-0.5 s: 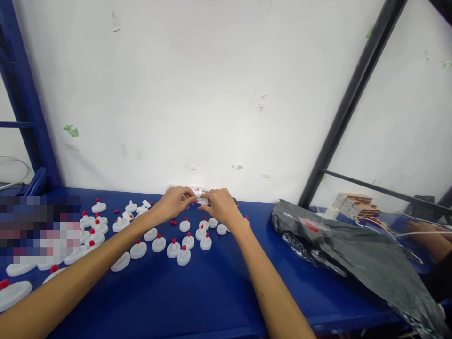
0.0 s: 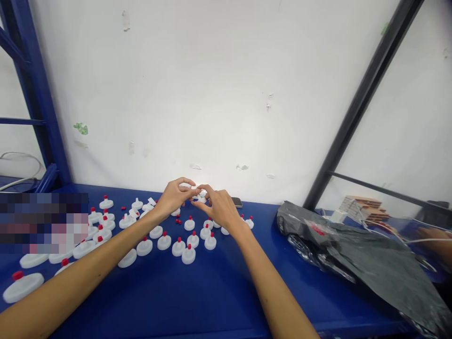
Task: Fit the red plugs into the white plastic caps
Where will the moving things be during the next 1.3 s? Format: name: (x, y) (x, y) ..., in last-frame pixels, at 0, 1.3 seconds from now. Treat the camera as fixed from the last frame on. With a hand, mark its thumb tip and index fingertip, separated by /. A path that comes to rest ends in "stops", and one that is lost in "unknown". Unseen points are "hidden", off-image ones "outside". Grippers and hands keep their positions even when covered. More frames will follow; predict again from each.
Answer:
right hand: (194, 200)/(197, 189) (209, 203)/(207, 194)

